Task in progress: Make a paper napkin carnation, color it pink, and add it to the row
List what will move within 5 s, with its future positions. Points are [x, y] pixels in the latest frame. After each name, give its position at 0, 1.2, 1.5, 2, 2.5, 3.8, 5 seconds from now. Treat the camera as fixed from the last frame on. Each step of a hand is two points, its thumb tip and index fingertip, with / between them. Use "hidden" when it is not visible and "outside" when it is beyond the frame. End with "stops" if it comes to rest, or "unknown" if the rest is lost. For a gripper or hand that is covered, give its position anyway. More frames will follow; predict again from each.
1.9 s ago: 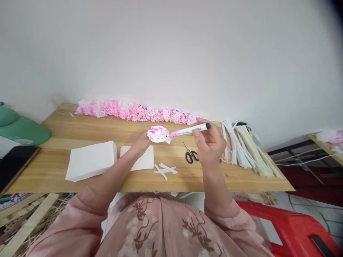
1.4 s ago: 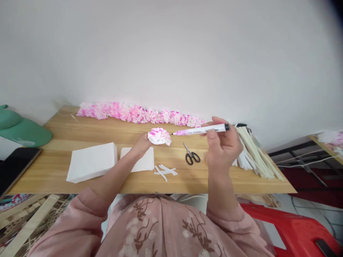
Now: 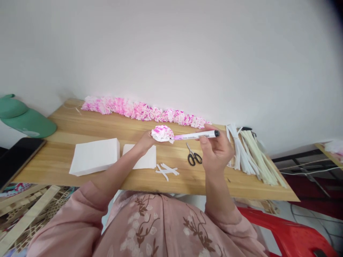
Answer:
white marker pen with black end: [195, 136] [191, 137] [192, 138] [187, 137] [193, 134] [188, 132] [193, 132]
right hand: [200, 137]/[205, 126] [193, 140]/[197, 129] [194, 139]/[198, 129] [189, 139]/[191, 129] [197, 136]/[201, 124] [190, 134]/[193, 123] [196, 134]/[202, 120]

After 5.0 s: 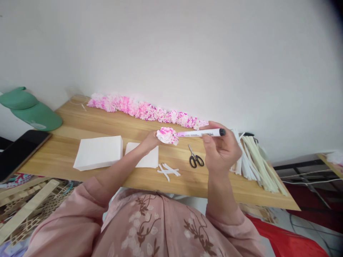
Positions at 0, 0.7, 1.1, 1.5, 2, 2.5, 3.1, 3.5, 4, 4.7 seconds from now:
white marker pen with black end: [200, 133] [194, 132] [195, 131] [192, 130] [209, 136] [213, 139] [205, 131] [200, 132] [201, 132] [198, 130]
left hand: [173, 144]/[171, 135] [173, 144]/[172, 136] [173, 144]/[171, 137] [173, 144]/[171, 138] [172, 144]/[170, 136] [170, 138]/[168, 140] [167, 136]/[169, 139] stops
right hand: [203, 135]/[209, 122] [196, 134]/[200, 123] [197, 132]/[201, 121] [194, 132]/[198, 121] [215, 137]/[225, 125] [221, 141]/[227, 131] [210, 132]/[216, 121] [204, 133]/[209, 123] [205, 132]/[211, 122] [200, 131]/[206, 120]

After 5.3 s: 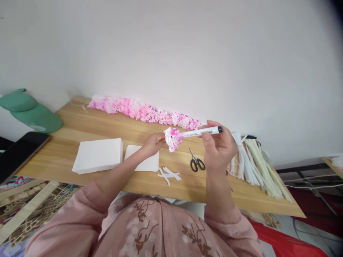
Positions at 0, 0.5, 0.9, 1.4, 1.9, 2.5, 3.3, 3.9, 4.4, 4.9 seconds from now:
pink and white paper carnation: [173, 138] [173, 139] [173, 140] [173, 141] [175, 142] [175, 144] stops
right hand: [202, 133]/[209, 123] [206, 132]/[212, 121] [203, 132]/[208, 121] [208, 131]/[215, 120] [205, 134]/[210, 123] [212, 133]/[218, 122] [211, 133]/[217, 122] [201, 136]/[207, 124] [206, 136]/[213, 123] [200, 138]/[206, 125]

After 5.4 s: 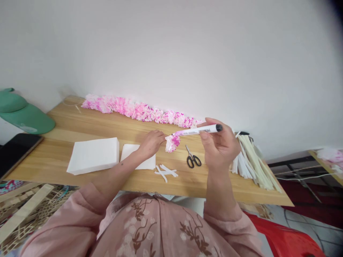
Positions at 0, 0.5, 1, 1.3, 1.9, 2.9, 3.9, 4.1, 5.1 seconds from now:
pink and white paper carnation: [172, 143] [172, 142] [172, 141] [171, 141] [171, 140] [169, 138] [168, 135] stops
white marker pen with black end: [197, 131] [189, 133] [197, 133] [193, 133] [198, 132] [194, 134] [193, 134] [189, 134] [192, 132]
right hand: [199, 133]/[204, 120] [192, 134]/[195, 122] [199, 135]/[204, 122] [195, 134]/[199, 122] [201, 133]/[207, 121] [197, 135]/[201, 122] [197, 136]/[202, 124] [192, 136]/[195, 124] [196, 133]/[200, 123]

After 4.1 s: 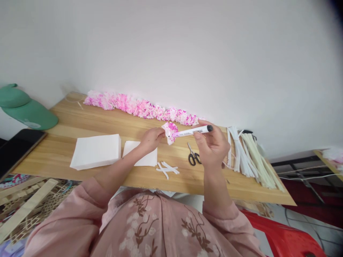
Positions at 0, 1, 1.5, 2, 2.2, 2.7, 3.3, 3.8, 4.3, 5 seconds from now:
pink and white paper carnation: [170, 132] [170, 132] [170, 132] [170, 131] [170, 130] [170, 130] [168, 127] [174, 131] [173, 133] [177, 139]
white marker pen with black end: [192, 131] [195, 129] [196, 128] [193, 128] [192, 128] [201, 127] [211, 129] [207, 128] [203, 128] [201, 128]
left hand: [162, 134]/[164, 138] [163, 135]/[166, 138] [163, 135]/[166, 138] [164, 134]/[163, 140] [164, 134]/[165, 139] [164, 134]/[164, 139] [165, 132]/[162, 138] [166, 134]/[164, 139] [166, 137]/[163, 143] [169, 141]/[165, 145]
right hand: [194, 133]/[198, 121] [199, 130]/[203, 120] [199, 129]/[203, 118] [194, 130]/[198, 120] [193, 130]/[198, 118] [203, 130]/[210, 118] [216, 130]/[226, 119] [210, 130]/[219, 118] [207, 130]/[215, 118] [205, 128]/[211, 114]

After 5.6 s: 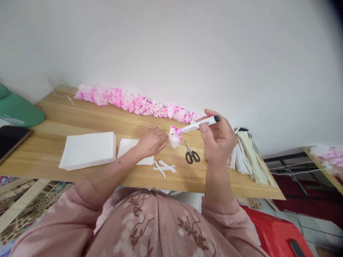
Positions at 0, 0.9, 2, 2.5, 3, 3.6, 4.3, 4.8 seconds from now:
pink and white paper carnation: [175, 136] [176, 137] [164, 130] [164, 131] [163, 123] [166, 123] [166, 123] [164, 126]
white marker pen with black end: [197, 126] [194, 124] [252, 141] [273, 162] [225, 141] [210, 134] [205, 130] [218, 134]
left hand: [167, 139]/[163, 143] [168, 140]/[163, 144] [164, 133]/[160, 137] [162, 134]/[161, 134] [163, 130]/[160, 136] [166, 130]/[161, 137] [165, 131]/[161, 137] [162, 132]/[159, 136]
right hand: [200, 125]/[205, 112] [197, 123]/[200, 110] [265, 142]/[274, 135] [288, 164]/[297, 162] [239, 143]/[242, 140] [222, 135]/[225, 131] [214, 130]/[218, 126] [233, 135]/[235, 131]

